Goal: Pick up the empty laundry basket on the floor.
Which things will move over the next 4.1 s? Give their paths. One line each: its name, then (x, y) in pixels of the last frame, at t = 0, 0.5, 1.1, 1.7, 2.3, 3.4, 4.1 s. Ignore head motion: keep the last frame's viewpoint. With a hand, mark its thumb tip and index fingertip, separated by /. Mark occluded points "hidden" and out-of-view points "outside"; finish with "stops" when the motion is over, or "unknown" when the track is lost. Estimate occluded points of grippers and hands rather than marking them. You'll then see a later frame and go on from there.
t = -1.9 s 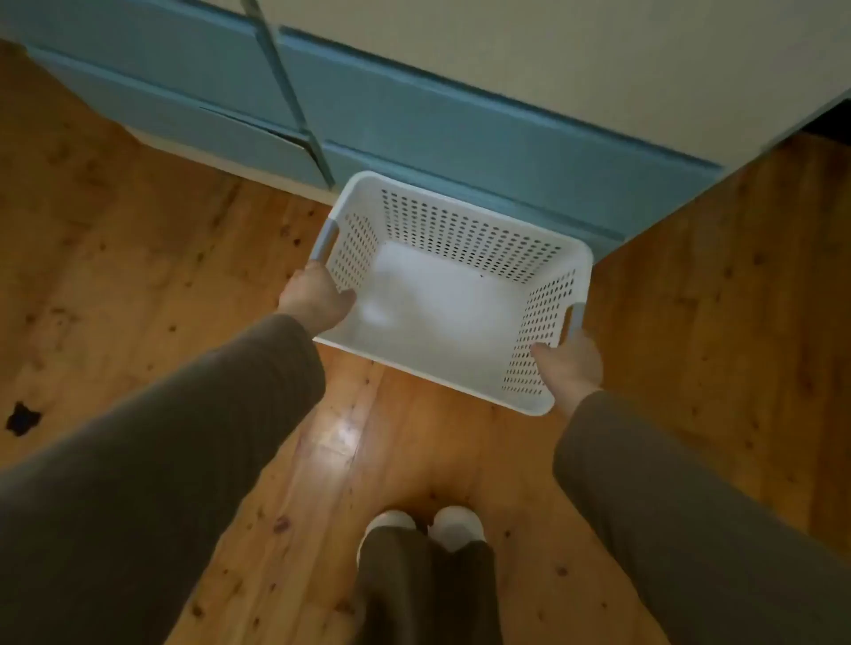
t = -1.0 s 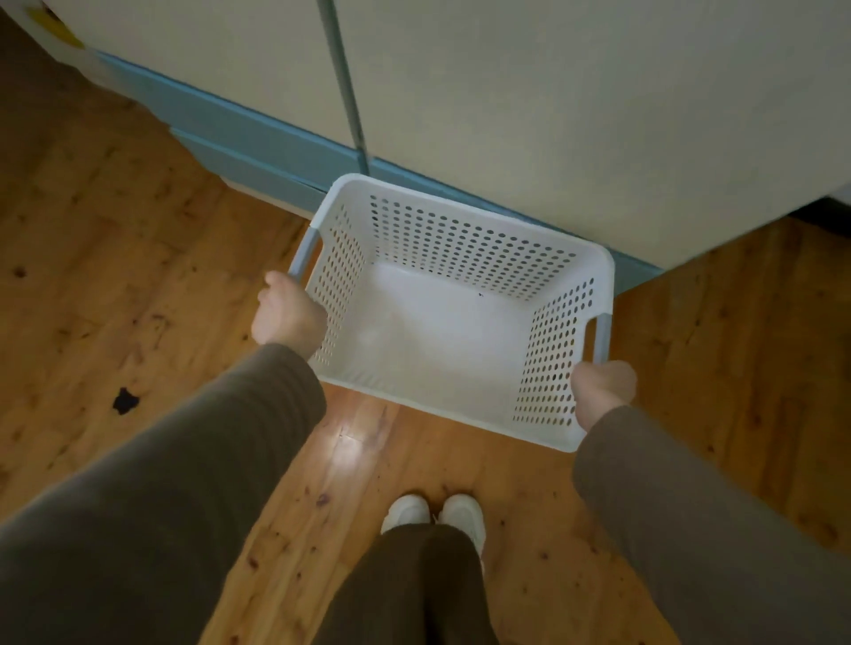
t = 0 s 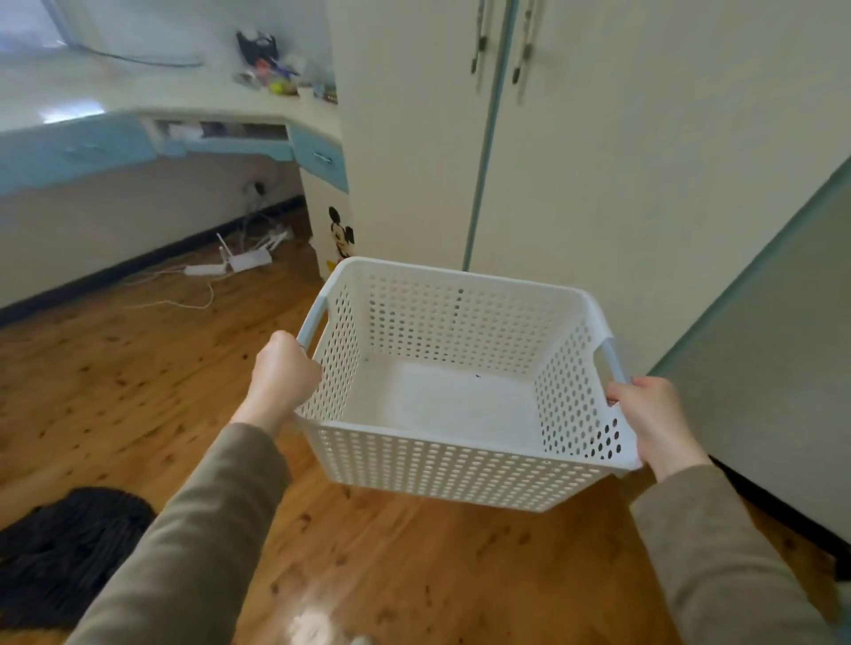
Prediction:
white plastic laundry basket: (463, 386) (373, 418) outside hidden hidden outside outside
left hand: (310, 357)/(302, 349) (119, 385)/(101, 375) outside unknown
right hand: (607, 386)/(601, 393) (606, 404)/(597, 400) (430, 641)/(441, 624) outside unknown

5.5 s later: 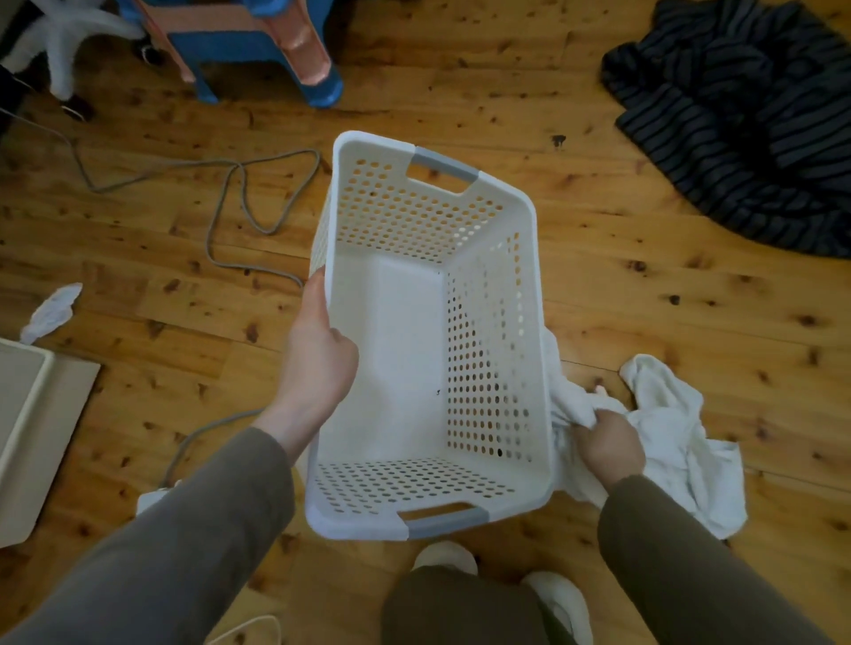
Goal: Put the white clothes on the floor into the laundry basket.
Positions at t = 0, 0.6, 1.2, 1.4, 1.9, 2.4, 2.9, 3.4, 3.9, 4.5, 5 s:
white plastic laundry basket: (428, 339) (406, 310) (413, 328) (418, 329) (440, 292) (442, 245) (487, 201) (589, 84) outside outside (609, 67)
white garment: (645, 436) (518, 305) (481, 363) (474, 349) (490, 360) (499, 331) (460, 308) outside outside outside (669, 31)
left hand: (331, 326)/(329, 258) (343, 339)/(334, 264) (346, 339)/(337, 266) (343, 336)/(334, 266) (341, 290)/(333, 199) (305, 237)/(299, 132) (297, 189)/(294, 80) (352, 13)/outside outside outside (520, 90)/(500, 82)
right hand: (583, 416)/(585, 413) (423, 334)/(416, 325) (543, 373)/(562, 366) (508, 367)/(511, 338) (588, 265)/(623, 205) (632, 250)/(600, 245) (570, 237)/(551, 218) outside/(850, 147) outside outside (752, 39)/(730, 49)

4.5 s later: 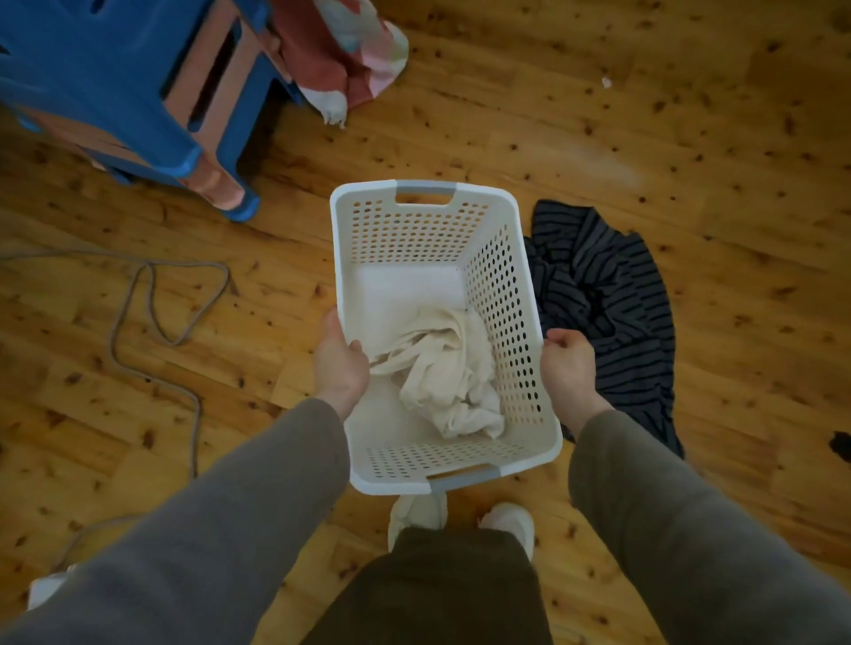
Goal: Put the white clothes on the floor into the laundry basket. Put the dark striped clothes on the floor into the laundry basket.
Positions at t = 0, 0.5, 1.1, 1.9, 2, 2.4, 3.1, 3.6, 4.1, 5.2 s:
white plastic laundry basket: (441, 335) (438, 339) (423, 339) (465, 341) (472, 342) (487, 349) (515, 342) (521, 344) (541, 349) (558, 359)
white garment: (441, 370) (456, 361) (451, 362) (469, 363) (476, 363) (493, 363) (506, 369) (514, 390) hidden hidden
dark striped garment: (605, 313) (605, 313) (605, 313) (608, 338) (608, 338) (609, 343) (614, 335) (559, 357) (537, 363) (571, 358)
left hand: (353, 338)/(343, 303) (362, 354)/(352, 333) (350, 357)/(340, 337) (390, 334)/(389, 312) (400, 333)/(399, 308) (423, 331)/(424, 308) (454, 325)/(454, 280) (473, 334)/(467, 278) (483, 330)/(479, 265) (463, 332)/(463, 251)
right hand: (555, 342)/(552, 329) (543, 340)/(536, 331) (548, 375)/(565, 369) (540, 382)/(588, 367) (541, 387)/(587, 366) (555, 390)/(589, 362) (611, 384)/(618, 375) (609, 325)/(584, 317) (643, 321)/(625, 346) (589, 336)/(577, 308)

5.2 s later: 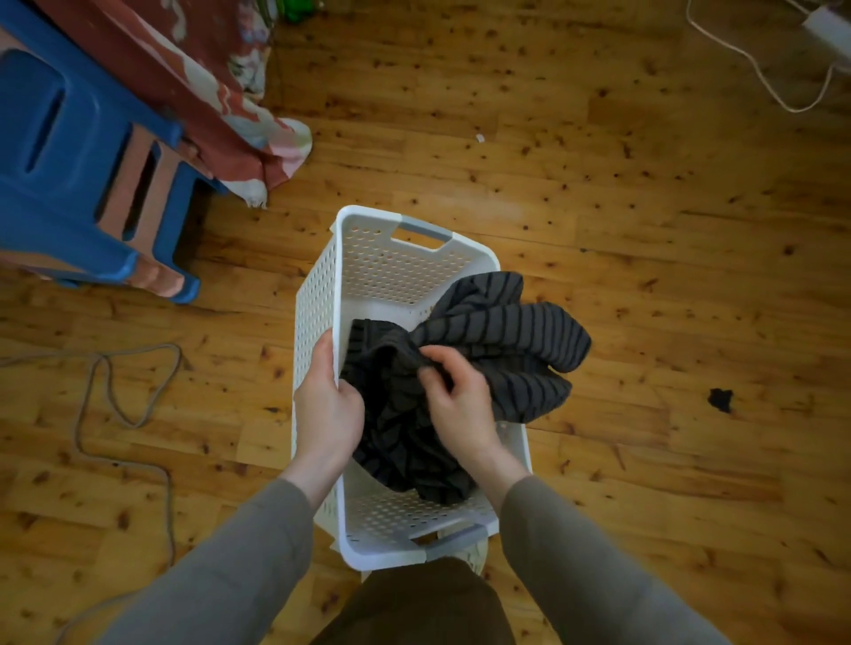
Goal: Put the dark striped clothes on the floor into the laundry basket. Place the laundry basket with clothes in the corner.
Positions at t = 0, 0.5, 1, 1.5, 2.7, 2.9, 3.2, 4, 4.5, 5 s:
white plastic laundry basket: (410, 386) (399, 369) (404, 365) (399, 367) (422, 367) (413, 363) (418, 338) hidden hidden hidden
dark striped garment: (445, 379) (438, 379) (436, 372) (412, 376) (388, 395) (397, 387) (404, 365) (629, 107) hidden hidden
left hand: (338, 381)/(332, 324) (341, 366)/(332, 306) (325, 365)/(314, 305) (317, 361)/(314, 293) (306, 355)/(304, 283) (300, 354)/(298, 280) (282, 324)/(278, 247) unknown
right hand: (424, 367)/(416, 349) (473, 340)/(481, 338) (511, 355)/(510, 341) (430, 318)/(426, 296) (370, 348)/(389, 329) (444, 346)/(448, 342) (542, 343)/(574, 341) unknown

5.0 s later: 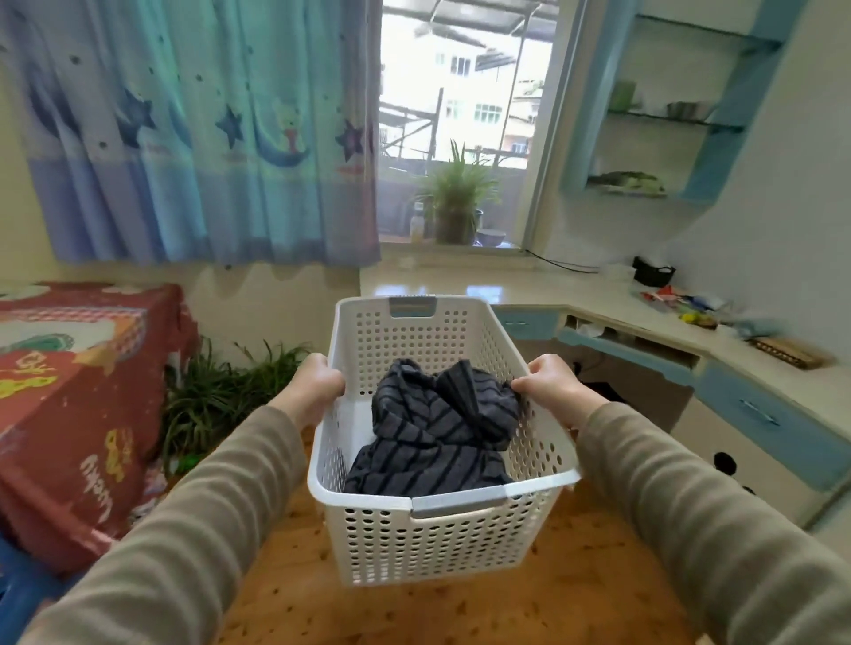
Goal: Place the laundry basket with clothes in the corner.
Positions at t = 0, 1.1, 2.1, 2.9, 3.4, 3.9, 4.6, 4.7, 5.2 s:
white plastic laundry basket: (436, 439) (500, 308) (474, 268) (460, 298) (443, 333) (432, 356) (430, 387) (430, 392) (422, 426)
dark striped garment: (432, 428) (498, 296) (473, 262) (458, 301) (445, 341) (433, 367) (432, 397) (432, 402) (424, 437)
left hand: (344, 388)/(348, 376) (436, 266)/(437, 263) (425, 241)/(431, 235) (418, 283)/(421, 278) (407, 321)/(406, 321) (397, 351)/(396, 347) (399, 385)/(391, 379) (399, 390)/(391, 385) (392, 426)/(388, 424)
right hand: (510, 385)/(516, 386) (554, 271)/(556, 272) (512, 246)/(513, 245) (491, 285)/(494, 285) (473, 323)/(474, 328) (462, 351)/(463, 354) (462, 384)/(461, 387) (462, 390)/(461, 392) (453, 425)/(451, 428)

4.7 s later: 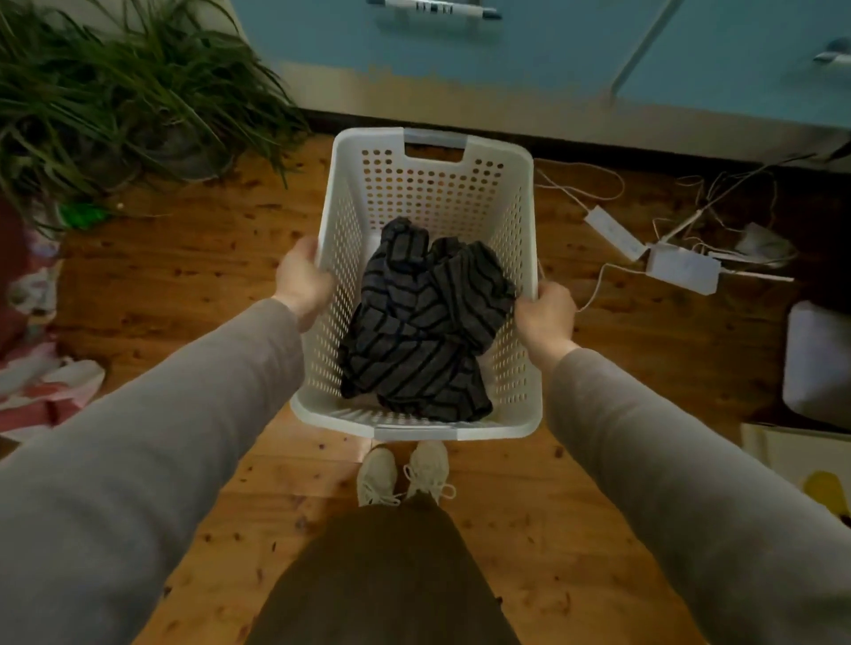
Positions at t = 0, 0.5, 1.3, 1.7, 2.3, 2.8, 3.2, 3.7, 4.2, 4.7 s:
white plastic laundry basket: (425, 286) (422, 293) (416, 287) (415, 290) (413, 288) (413, 273) (419, 230) (425, 196) (427, 183) (427, 176)
dark striped garment: (423, 322) (419, 318) (414, 303) (413, 305) (413, 303) (413, 292) (419, 248) (425, 205) (427, 190) (428, 181)
left hand: (328, 273)/(318, 237) (352, 287)/(350, 270) (362, 285)/(359, 266) (361, 287)/(361, 272) (403, 358)/(401, 337) (394, 341)/(400, 336) (406, 286)/(407, 282) (414, 240)/(413, 237) (415, 223)/(416, 219) (416, 214)/(418, 209)
right hand: (524, 296)/(520, 291) (489, 305)/(486, 304) (467, 297)/(463, 297) (464, 299)/(463, 299) (417, 349)/(421, 343) (421, 342)/(422, 339) (435, 292)/(431, 288) (440, 245)/(438, 243) (443, 227)/(442, 227) (444, 216)/(443, 216)

